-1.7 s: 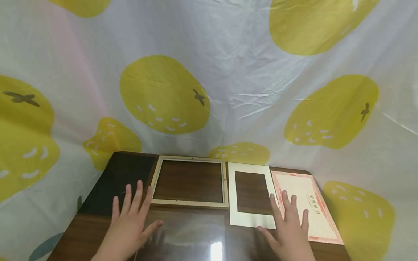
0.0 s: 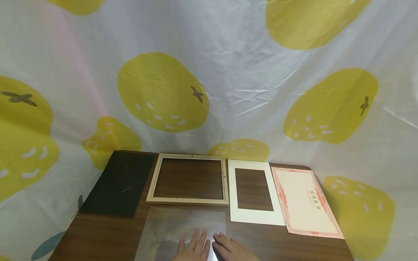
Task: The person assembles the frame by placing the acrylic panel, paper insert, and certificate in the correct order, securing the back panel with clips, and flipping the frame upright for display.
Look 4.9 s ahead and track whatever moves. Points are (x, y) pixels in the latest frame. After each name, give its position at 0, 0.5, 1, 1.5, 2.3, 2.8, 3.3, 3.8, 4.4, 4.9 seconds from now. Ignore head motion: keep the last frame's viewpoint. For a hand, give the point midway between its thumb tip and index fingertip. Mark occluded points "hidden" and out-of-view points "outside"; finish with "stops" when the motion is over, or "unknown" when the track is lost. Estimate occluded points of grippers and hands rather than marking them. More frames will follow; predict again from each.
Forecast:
clear acrylic panel: (182, 236) (181, 236) (181, 236) (181, 235) (180, 236) (181, 234) (179, 235) (179, 234) (199, 218) (223, 209)
left hand: (215, 248) (215, 249) (216, 246) (217, 246) (220, 248) (217, 243) (216, 237) (213, 238) (167, 193) (163, 185)
right hand: (215, 248) (215, 249) (216, 249) (217, 247) (216, 248) (218, 234) (220, 224) (220, 225) (243, 212) (262, 204)

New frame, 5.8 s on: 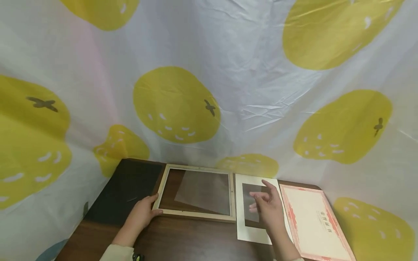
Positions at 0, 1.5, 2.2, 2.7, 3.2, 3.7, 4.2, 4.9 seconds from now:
clear acrylic panel: (217, 193) (198, 192) (197, 191) (198, 191) (198, 191) (197, 191) (197, 192) hidden
right hand: (258, 184) (231, 184) stops

